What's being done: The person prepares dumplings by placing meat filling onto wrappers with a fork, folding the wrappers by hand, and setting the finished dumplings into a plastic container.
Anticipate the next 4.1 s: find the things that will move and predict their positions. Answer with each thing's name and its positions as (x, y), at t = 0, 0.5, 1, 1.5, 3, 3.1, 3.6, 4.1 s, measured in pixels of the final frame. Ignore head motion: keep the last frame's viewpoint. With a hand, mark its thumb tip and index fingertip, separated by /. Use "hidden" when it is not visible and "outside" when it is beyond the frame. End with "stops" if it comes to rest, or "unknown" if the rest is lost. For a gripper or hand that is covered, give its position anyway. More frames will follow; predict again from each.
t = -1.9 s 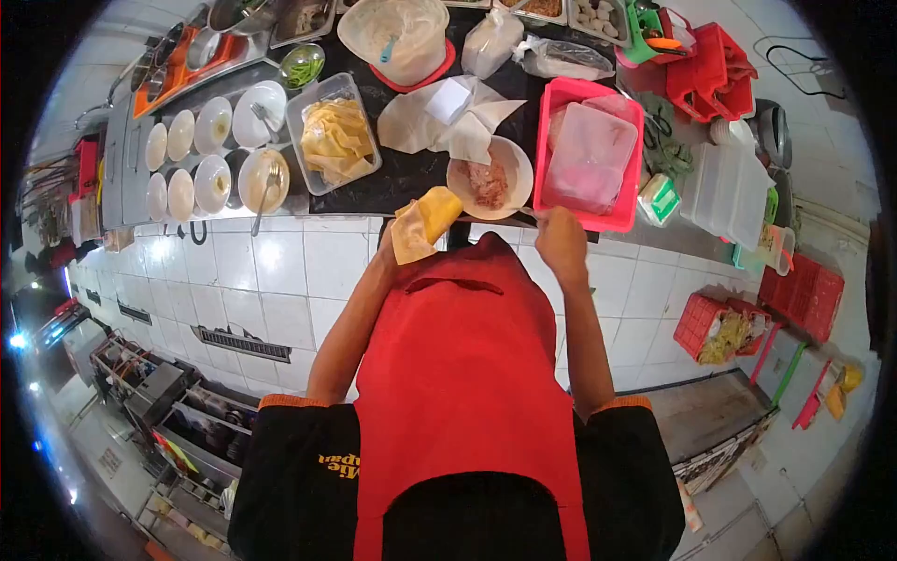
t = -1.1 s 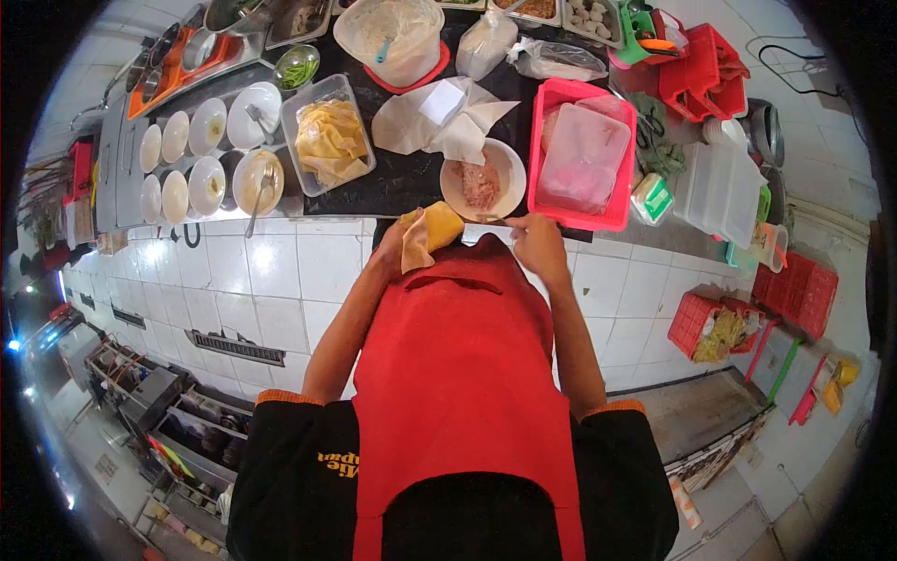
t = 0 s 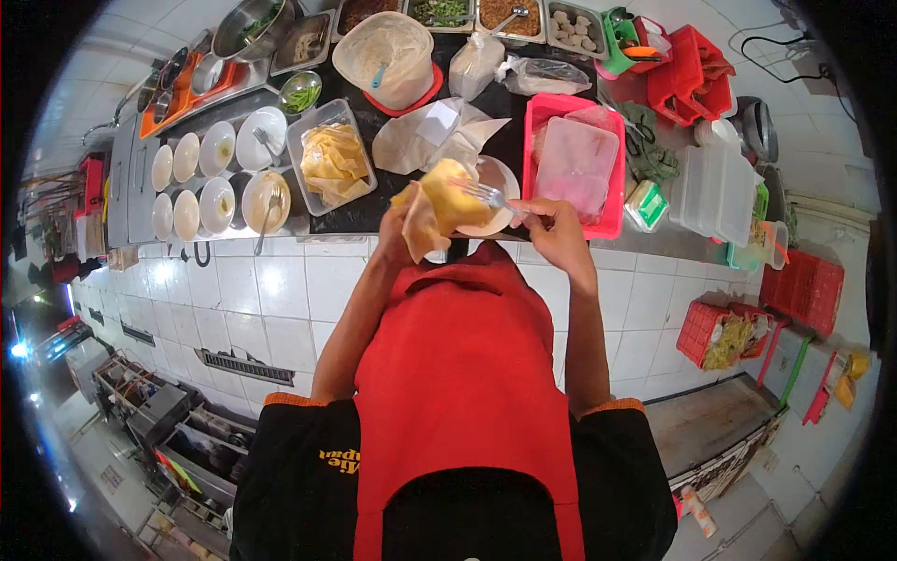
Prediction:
metal fork: (505, 203) (499, 223) (494, 217) (502, 201) (502, 218) (501, 226) (497, 224) (476, 211)
bunch of yellow dumpling wrappers: (440, 208) (402, 234) (426, 234) (439, 212) (416, 246) (422, 245) (425, 243) (430, 232)
left hand: (413, 186)/(439, 186) (381, 214)/(410, 216) (410, 212)/(435, 218) (415, 188)/(449, 192) (400, 224)/(424, 227) (411, 220)/(433, 227) (413, 218)/(437, 224) (410, 206)/(439, 212)
right hand: (528, 218)/(510, 203) (512, 238)/(501, 227) (515, 238)/(500, 224) (531, 216)/(516, 199) (518, 231)/(508, 220) (516, 236)/(507, 226) (511, 237)/(504, 226) (493, 221)/(481, 209)

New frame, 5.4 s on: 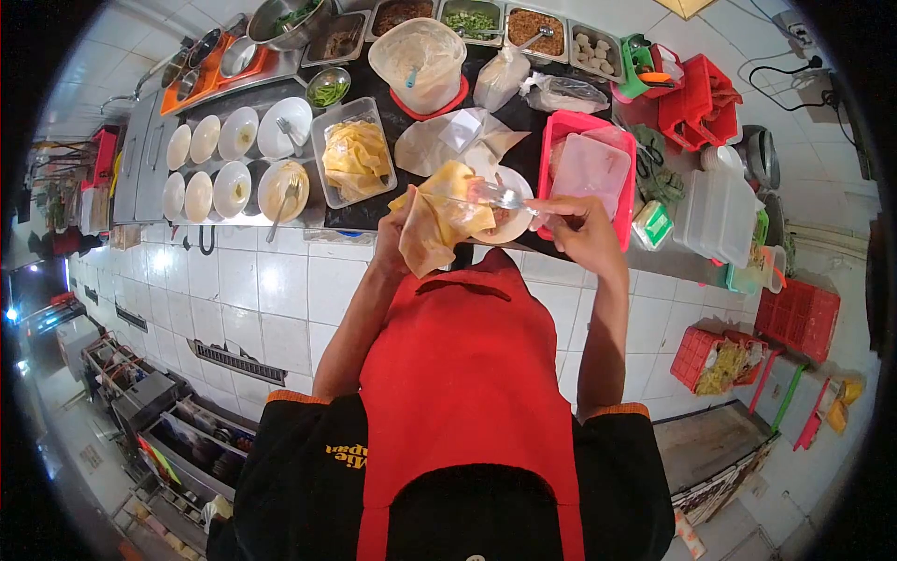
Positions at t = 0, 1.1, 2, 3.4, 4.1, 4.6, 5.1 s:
metal fork: (521, 202) (535, 196) (534, 198) (494, 212) (500, 233) (489, 229) (502, 210)
bunch of yellow dumpling wrappers: (442, 216) (451, 203) (468, 212) (419, 233) (447, 254) (441, 248) (439, 222)
left hand: (407, 190)/(442, 195) (418, 175)/(460, 181) (436, 176)/(478, 186) (402, 209)/(430, 208) (435, 230)/(454, 232) (427, 224)/(452, 230) (413, 197)/(436, 198)
right hand: (547, 218)/(527, 201) (536, 218)/(531, 201) (565, 222)/(546, 196) (502, 226)/(492, 211) (515, 242)/(507, 233) (505, 242)/(492, 228) (532, 224)/(516, 208)

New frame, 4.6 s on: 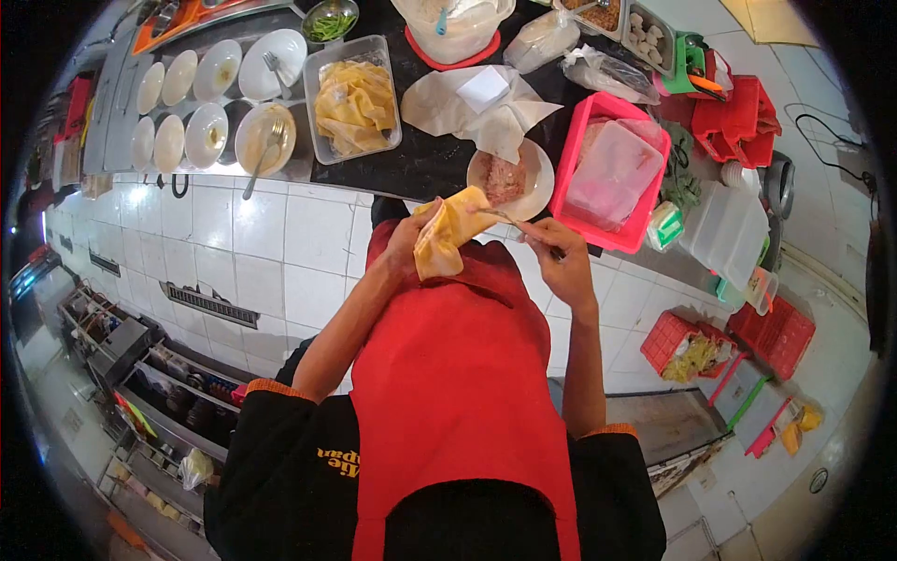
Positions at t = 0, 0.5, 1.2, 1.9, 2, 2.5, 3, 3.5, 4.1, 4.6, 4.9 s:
metal fork: (512, 220) (541, 216) (551, 216) (495, 224) (517, 215) (519, 212) (532, 218) (558, 209) (516, 221) (560, 194) (541, 212)
bunch of yellow dumpling wrappers: (450, 229) (457, 208) (446, 202) (436, 205) (427, 217) (446, 223) (439, 218) (460, 198) (435, 223) (448, 214) (437, 215)
left hand: (436, 198)/(465, 209) (430, 176)/(456, 177) (406, 159)/(459, 159) (410, 172)/(444, 176) (409, 185)/(440, 187) (442, 192)/(463, 201) (424, 183)/(451, 194) (429, 159)/(469, 167) (427, 192)/(449, 202) (436, 180)/(463, 197) (423, 180)/(454, 192)
right hand: (527, 238)/(515, 221) (570, 237)/(558, 218) (573, 236)/(567, 219) (498, 237)/(486, 216) (540, 236)/(525, 216) (526, 228)/(519, 214) (559, 241)/(544, 225) (575, 232)/(568, 216) (536, 233)/(524, 219) (576, 215)/(570, 197) (550, 226)/(543, 213)

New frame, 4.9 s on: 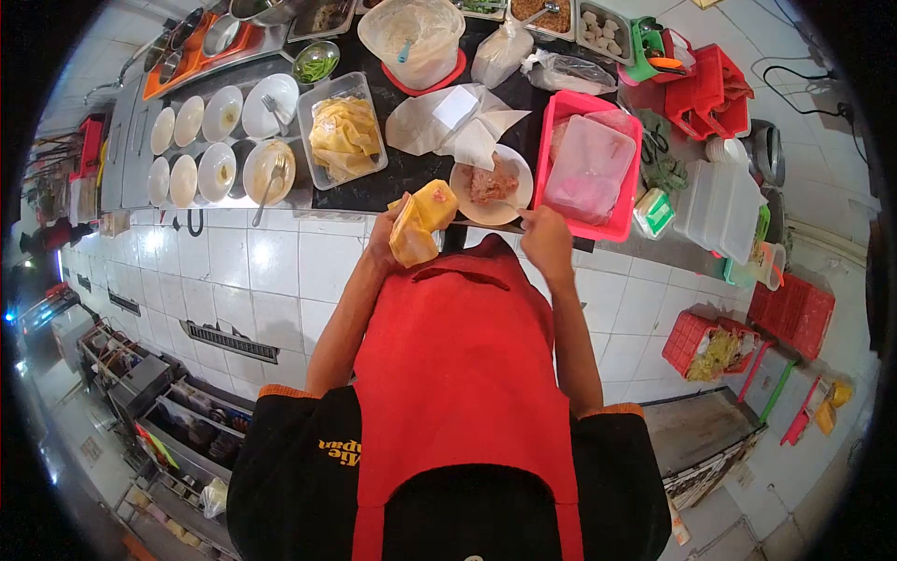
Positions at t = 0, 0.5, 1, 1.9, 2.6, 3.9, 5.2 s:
metal fork: (519, 209) (501, 215) (505, 204) (507, 200) (491, 198) (517, 207) (492, 201)
bunch of yellow dumpling wrappers: (422, 223) (420, 228) (436, 216) (446, 190) (452, 202) (408, 225) (399, 229)
left hand: (406, 193)/(434, 200) (402, 200)/(430, 205) (418, 184)/(449, 194) (410, 168)/(440, 162) (428, 181)/(452, 178) (383, 199)/(414, 196) (377, 202)/(408, 200)
right hand: (529, 221)/(521, 210) (512, 228)/(507, 219) (529, 221)/(515, 206) (530, 211)/(515, 196) (473, 204)/(490, 196) (530, 211)/(532, 211) (502, 210)/(495, 200)

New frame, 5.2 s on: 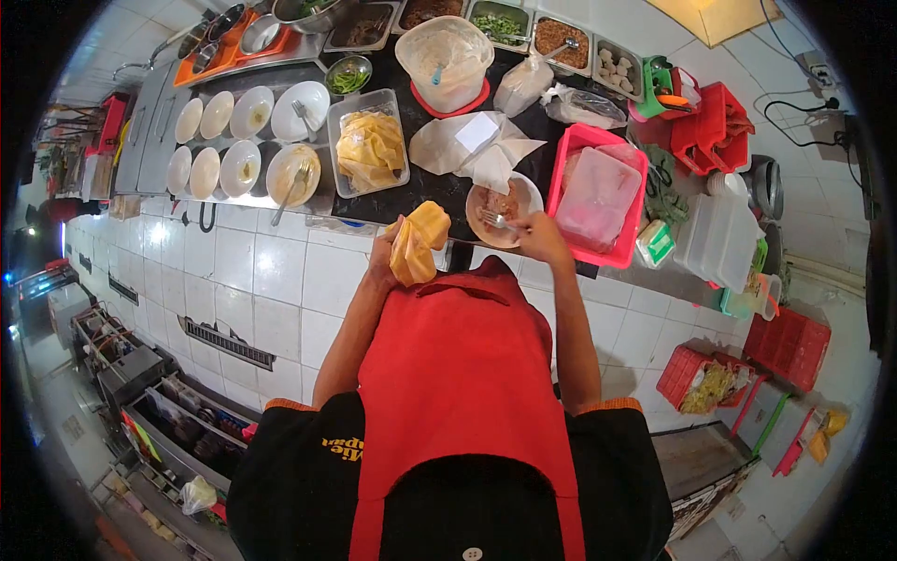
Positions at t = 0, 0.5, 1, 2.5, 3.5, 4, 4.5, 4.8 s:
metal fork: (506, 223) (522, 225) (529, 220) (512, 232) (522, 223) (532, 221) (528, 219) (533, 210)
bunch of yellow dumpling wrappers: (418, 241) (460, 227) (461, 228) (441, 247) (451, 236) (464, 221) (472, 216) (472, 221)
left hand: (400, 213)/(429, 215) (442, 196)/(468, 204) (438, 197)/(461, 204) (434, 217)/(456, 227) (439, 203)/(463, 214) (448, 189)/(473, 198) (444, 182)/(476, 188) (451, 186)/(480, 195)
right hand: (514, 232)/(509, 223) (543, 237)/(526, 224) (541, 233)/(524, 217) (519, 240)/(517, 238) (533, 239)/(523, 227) (552, 233)/(542, 220) (543, 224)/(532, 212) (537, 230)/(536, 215)

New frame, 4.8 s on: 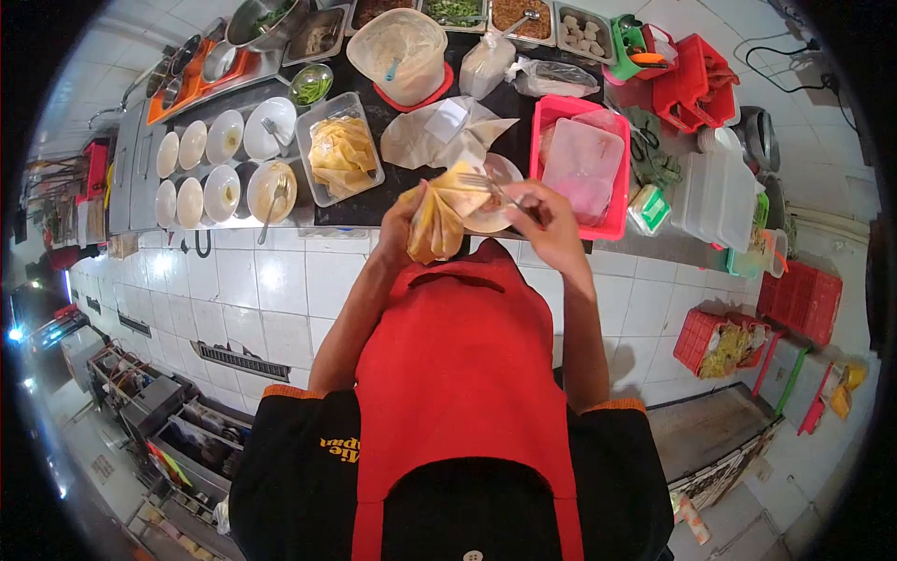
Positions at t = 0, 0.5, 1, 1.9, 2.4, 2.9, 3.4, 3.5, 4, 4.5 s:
metal fork: (502, 194) (461, 235) (505, 212) (498, 215) (476, 213) (502, 203) (490, 208) (489, 200) (517, 209) (502, 219)
bunch of yellow dumpling wrappers: (442, 213) (421, 218) (426, 240) (427, 242) (421, 236) (425, 220) (437, 229) (427, 224) (346, 188) (352, 154)
left hand: (415, 181)/(447, 185) (394, 187)/(429, 186) (416, 213)/(439, 221) (417, 213)/(441, 220) (405, 205)/(433, 213) (397, 192)/(428, 194) (405, 182)/(450, 170) (392, 181)/(433, 162) (322, 162)/(335, 164) (357, 181)/(357, 191)
right hand: (509, 214)/(505, 198) (476, 248)/(463, 233) (511, 233)/(508, 226) (503, 230)/(496, 218) (494, 227)/(481, 216) (525, 218)/(509, 206) (512, 213)/(496, 201) (514, 212)/(502, 199) (533, 222)/(526, 216) (508, 228)/(505, 223)

